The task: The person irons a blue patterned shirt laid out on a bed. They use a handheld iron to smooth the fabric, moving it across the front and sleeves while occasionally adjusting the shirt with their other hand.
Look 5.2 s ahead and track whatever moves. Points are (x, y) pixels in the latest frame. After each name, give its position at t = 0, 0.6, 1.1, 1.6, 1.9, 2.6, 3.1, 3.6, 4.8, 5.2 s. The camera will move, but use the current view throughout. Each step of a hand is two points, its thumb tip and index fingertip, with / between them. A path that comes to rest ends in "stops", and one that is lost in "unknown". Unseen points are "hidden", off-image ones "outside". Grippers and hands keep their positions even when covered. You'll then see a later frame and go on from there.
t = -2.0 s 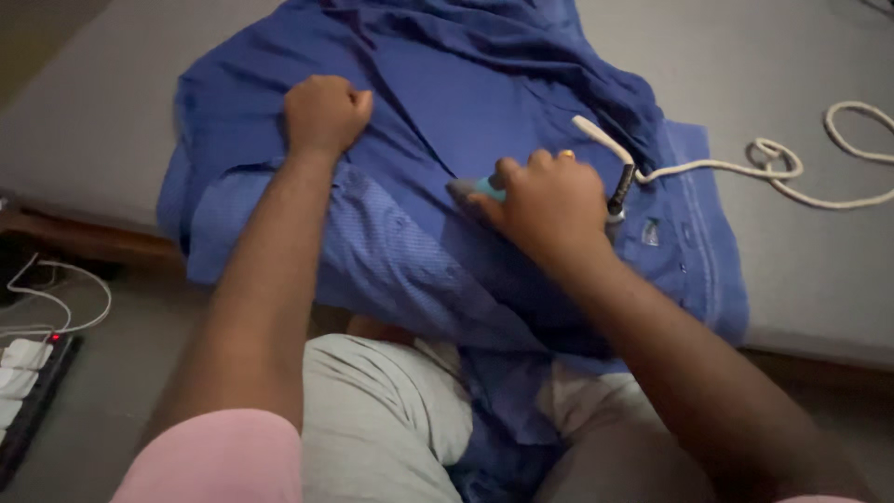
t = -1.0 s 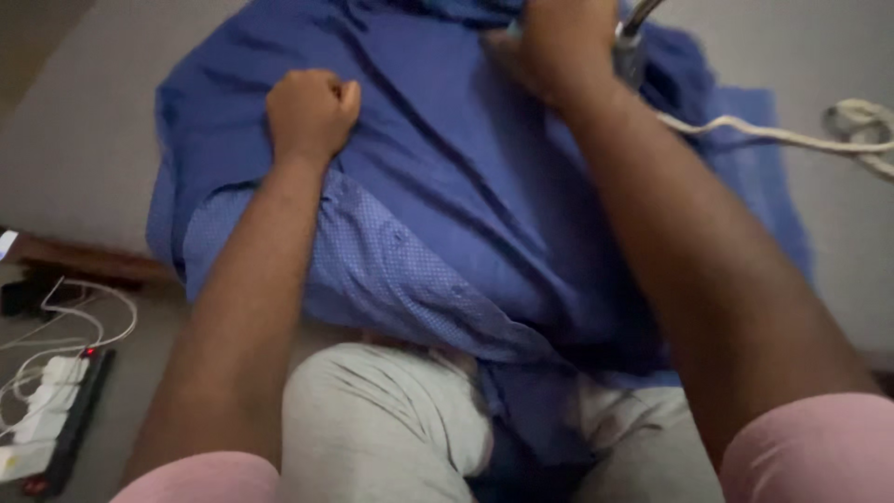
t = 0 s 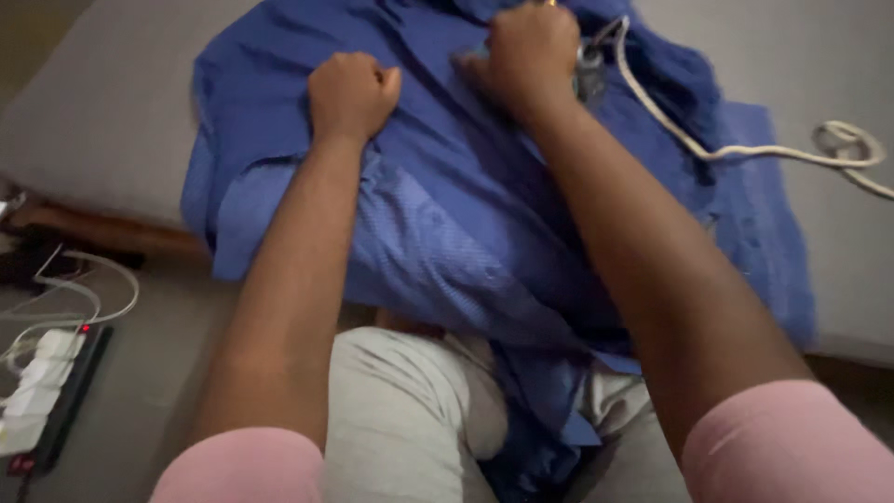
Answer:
teal corded iron: (542, 70) (560, 123) (598, 127) (591, 85) (607, 151) (555, 72) (544, 93) (570, 115) (550, 79) (564, 142)
blue patterned shirt: (454, 161) (446, 154) (448, 154) (442, 164) (437, 159) (448, 168) (435, 159) (446, 157) (450, 157) (427, 142)
left hand: (394, 65)/(379, 75) (389, 74)/(377, 35) (386, 73)/(378, 44) (388, 83)/(378, 51) (385, 77)/(377, 44) (401, 81)/(384, 43) (367, 143)/(339, 70) (443, 124)/(424, 76) (415, 102)/(395, 56) (407, 87)/(388, 41)
right hand: (458, 63)/(501, 42) (477, 118)/(516, 98) (509, 100)/(558, 92) (509, 55)/(554, 36) (521, 135)/(564, 120) (472, 70)/(513, 45) (464, 99)/(505, 71) (496, 124)/(530, 95) (464, 92)/(509, 65) (494, 144)/(523, 121)

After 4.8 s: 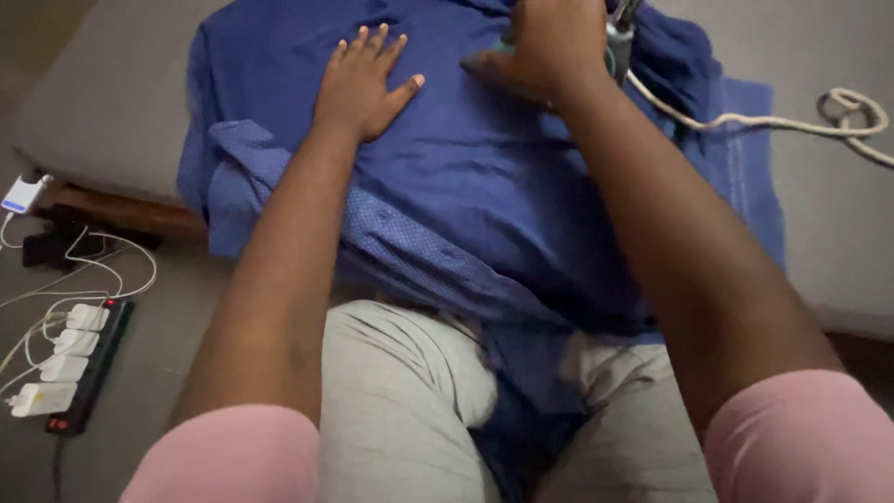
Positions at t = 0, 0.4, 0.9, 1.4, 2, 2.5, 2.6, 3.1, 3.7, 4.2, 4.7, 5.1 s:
teal corded iron: (559, 59) (572, 124) (533, 81) (527, 67) (540, 147) (537, 79) (532, 59) (540, 100) (530, 93) (514, 43) (542, 115) (538, 120)
blue patterned shirt: (454, 140) (431, 124) (430, 137) (443, 148) (421, 148) (443, 146) (458, 143) (435, 142) (434, 142) (452, 147) (434, 139) (430, 150)
left hand: (418, 82)/(398, 33) (410, 65)/(391, 17) (411, 79)/(387, 31) (416, 80)/(395, 34) (410, 100)/(394, 48) (425, 123)/(406, 69) (429, 124)/(406, 68) (434, 146)/(391, 64) (432, 158)/(393, 66) (441, 159)/(402, 72) (422, 115)/(395, 62) (419, 125)/(396, 80)
right hand: (469, 71)/(516, 43) (499, 126)/(530, 102) (459, 76)/(498, 54) (448, 71)/(494, 44) (470, 150)/(508, 124) (464, 72)/(504, 51) (460, 53)/(500, 28) (464, 102)/(502, 81) (455, 91)/(490, 71) (442, 46)/(477, 26) (471, 113)/(504, 97) (469, 111)/(505, 96)

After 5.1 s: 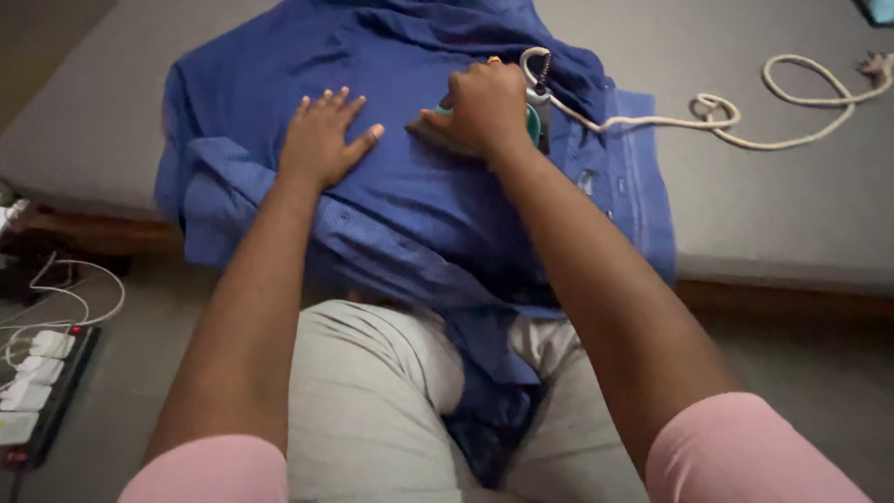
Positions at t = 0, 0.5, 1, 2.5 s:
teal corded iron: (486, 122) (477, 72) (487, 121) (465, 122)
blue patterned shirt: (394, 156) (412, 156) (391, 149) (403, 157)
left hand: (381, 134)/(359, 96) (393, 150)/(367, 100) (366, 125)/(348, 89) (371, 130)/(358, 96)
right hand: (424, 118)/(455, 103) (413, 67)/(453, 54) (427, 108)/(461, 100) (396, 104)/(438, 95)

